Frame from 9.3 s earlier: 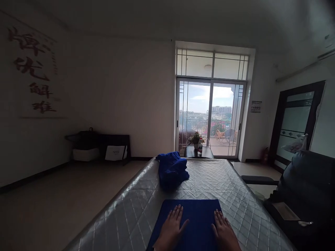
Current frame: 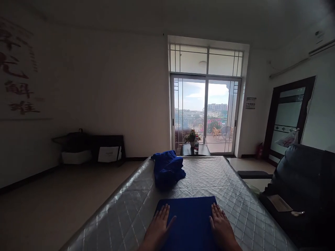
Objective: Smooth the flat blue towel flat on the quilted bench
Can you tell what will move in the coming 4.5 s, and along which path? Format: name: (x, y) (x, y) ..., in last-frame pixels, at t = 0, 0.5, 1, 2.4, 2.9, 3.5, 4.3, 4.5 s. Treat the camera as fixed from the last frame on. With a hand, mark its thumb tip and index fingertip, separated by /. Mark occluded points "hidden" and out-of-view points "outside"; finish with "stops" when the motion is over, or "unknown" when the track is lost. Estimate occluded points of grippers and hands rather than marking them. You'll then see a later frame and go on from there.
right hand: (211, 218)/(212, 206) (210, 218)/(211, 207) (209, 212)/(210, 202) (208, 208)/(209, 198) (208, 208)/(209, 199) (208, 213)/(209, 202) stops

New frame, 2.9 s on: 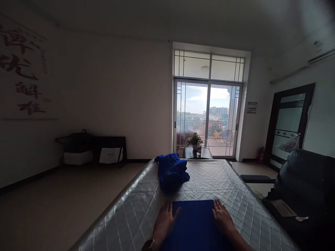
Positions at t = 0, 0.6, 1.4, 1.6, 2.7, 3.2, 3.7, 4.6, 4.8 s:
left hand: (179, 209)/(172, 203) (179, 211)/(175, 204) (208, 218)/(204, 207) unknown
right hand: (215, 211)/(214, 202) (215, 216)/(215, 205) (216, 216)/(215, 206) (215, 216)/(216, 206) (215, 222)/(215, 210) stops

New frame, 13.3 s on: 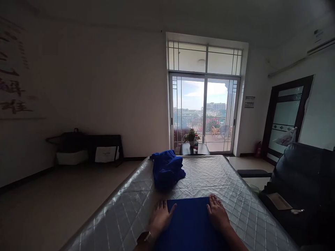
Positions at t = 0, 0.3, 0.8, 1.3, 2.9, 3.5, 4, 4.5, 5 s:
left hand: (175, 206)/(170, 199) (212, 211)/(209, 201) unknown
right hand: (208, 206)/(210, 196) (209, 207)/(209, 196) (209, 206)/(210, 196) (209, 207)/(209, 197) (210, 214)/(210, 203) (209, 212)/(211, 201) (208, 207)/(209, 197) (209, 207)/(210, 197) (210, 209)/(209, 198)

